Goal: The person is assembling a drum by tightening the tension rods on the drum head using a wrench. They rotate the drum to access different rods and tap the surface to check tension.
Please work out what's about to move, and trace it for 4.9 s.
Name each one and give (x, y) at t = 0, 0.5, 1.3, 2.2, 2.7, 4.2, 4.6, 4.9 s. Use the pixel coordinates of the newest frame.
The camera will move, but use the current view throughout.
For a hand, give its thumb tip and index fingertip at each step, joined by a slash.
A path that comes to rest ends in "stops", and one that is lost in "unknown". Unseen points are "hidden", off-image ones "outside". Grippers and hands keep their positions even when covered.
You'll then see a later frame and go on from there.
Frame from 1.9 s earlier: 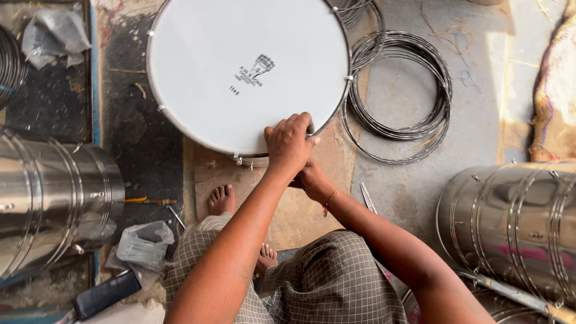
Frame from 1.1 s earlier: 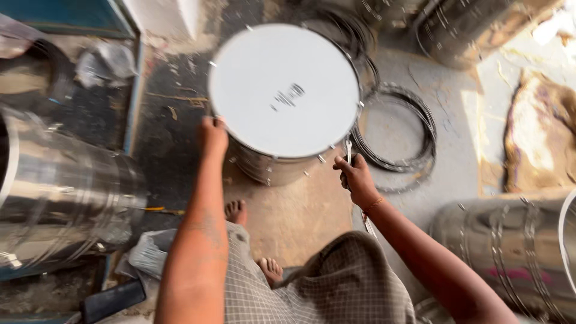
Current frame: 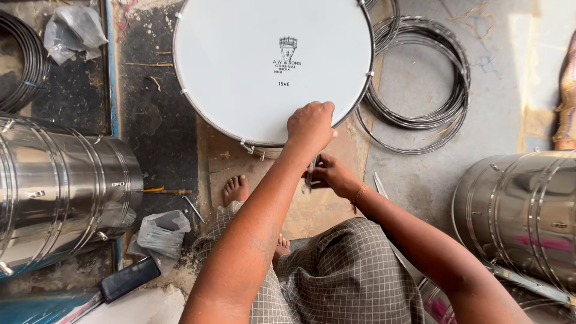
steel drum with white head: (274, 56) (277, 60) (292, 53) (273, 63) (272, 66) (272, 71) stops
small steel wrench: (310, 175) (339, 145) hidden hidden (333, 177) hidden (344, 166) (346, 156)
left hand: (334, 135)/(325, 118) (336, 138)/(327, 120) (340, 126)/(340, 120) (328, 122)/(329, 124) (327, 127)/(329, 123) stops
right hand: (310, 167)/(307, 164) (331, 148)/(330, 151) (326, 151)/(336, 147) (324, 149)/(328, 142) (332, 178)/(331, 177) (335, 164)/(332, 166) (343, 167)/(341, 169) (305, 175)/(301, 170)

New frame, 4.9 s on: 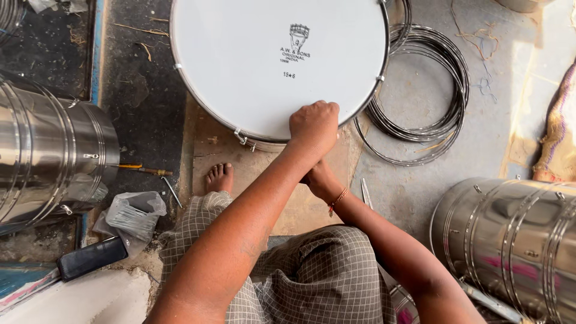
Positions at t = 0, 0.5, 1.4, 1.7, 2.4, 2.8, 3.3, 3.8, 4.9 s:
steel drum with white head: (279, 52) (271, 44) (295, 66) (302, 72) (296, 39) (302, 41) stops
small steel wrench: (340, 153) (346, 139) (328, 105) (321, 92) (304, 173) (324, 155) (315, 183) (304, 178) (292, 173)
right hand: (296, 165)/(292, 160) (347, 138)/(352, 139) unknown

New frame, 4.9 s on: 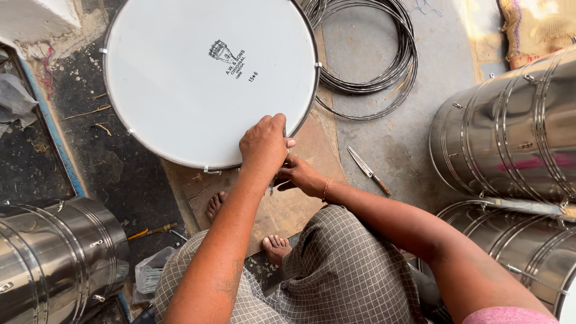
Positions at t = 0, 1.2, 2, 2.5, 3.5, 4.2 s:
steel drum with white head: (212, 70) (212, 78) (209, 75) (202, 67) (222, 93) (201, 86)
small steel wrench: (275, 180) (306, 148) (296, 169) (341, 156) (339, 81) (287, 185)
left hand: (292, 139)/(279, 134) (296, 144)/(282, 136) (294, 141)/(282, 134) (280, 141)/(253, 105) (228, 170)/(215, 172) (290, 150)/(280, 139)
right hand: (278, 171)/(275, 167) (307, 149)/(314, 153) (294, 168)/(289, 166) (345, 155)/(353, 159) (328, 95)/(339, 94) (281, 188)/(285, 187)

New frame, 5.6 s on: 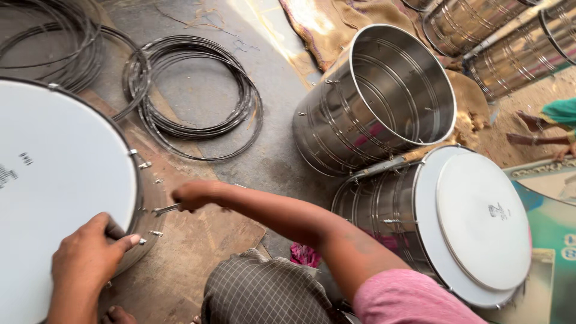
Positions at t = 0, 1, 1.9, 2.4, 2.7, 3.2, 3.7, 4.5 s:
steel drum with white head: (63, 193) (98, 172) outside outside outside outside outside (3, 182)
small steel wrench: (169, 209) (156, 225) (176, 255) (164, 234) (173, 203) (151, 251) (187, 164) (175, 211)
left hand: (139, 239)/(115, 241) (134, 232)/(108, 229) (145, 222)/(120, 215) (151, 217)/(129, 211) stops
right hand: (177, 212)/(183, 209) (164, 230)/(172, 227) (176, 264)/(178, 258) (164, 241)/(164, 243) (175, 204)/(182, 203) (148, 249)/(147, 247) (198, 174)/(202, 173) (176, 209)/(184, 209)

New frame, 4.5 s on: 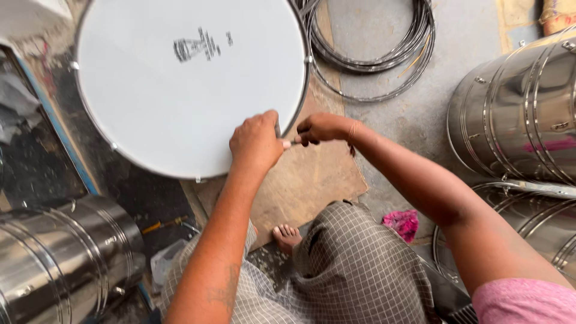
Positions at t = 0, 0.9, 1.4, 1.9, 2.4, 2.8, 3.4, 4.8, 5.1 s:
steel drum with white head: (192, 68) (185, 67) (185, 70) (186, 75) (180, 71) (200, 73) (182, 78) (189, 75) (190, 75)
small steel wrench: (299, 140) (298, 135) (280, 175) (268, 184) (313, 146) (309, 110) (334, 79) (309, 162) (283, 178)
left hand: (288, 141)/(271, 129) (288, 144)/(271, 133) (289, 143)/(273, 130) (288, 146)/(272, 133) (283, 138)/(267, 130) (134, 122)/(116, 124) (213, 141)/(200, 137) (291, 132)/(277, 117) (291, 131)/(277, 117)
right hand: (301, 140)/(307, 142) (304, 136)/(308, 139) (279, 186)/(277, 179) (270, 173)/(267, 169) (319, 152)/(327, 153) (300, 122)/(311, 124) (334, 89)/(325, 91) (310, 167)/(312, 164) (275, 165)/(271, 159)

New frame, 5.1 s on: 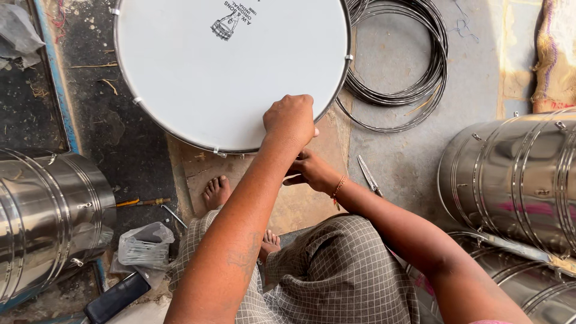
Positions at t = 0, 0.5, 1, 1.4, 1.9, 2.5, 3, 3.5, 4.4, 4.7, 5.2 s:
steel drum with white head: (232, 54) (225, 52) (226, 54) (227, 55) (227, 61) (230, 63) (228, 65) stops
small steel wrench: (290, 176) (326, 134) (281, 181) (302, 156) (312, 158) (322, 127) (287, 177) (318, 140) (315, 156) stops
left hand: (315, 132)/(304, 116) (312, 133)/(301, 115) (311, 132)/(300, 114) (312, 132)/(299, 116) (310, 131)/(300, 113) (312, 133)/(301, 115) (305, 127)/(298, 113) (300, 121)/(298, 114) (306, 127)/(299, 113) stops
right hand: (286, 162)/(281, 156) (323, 140)/(328, 143) (281, 166)/(276, 162) (298, 157)/(294, 160) (313, 164)/(313, 165) (317, 136)/(321, 141) (288, 163)/(284, 163) (318, 140)/(322, 145) (317, 159)/(318, 162) (281, 158)/(276, 157) (313, 155)/(317, 162)

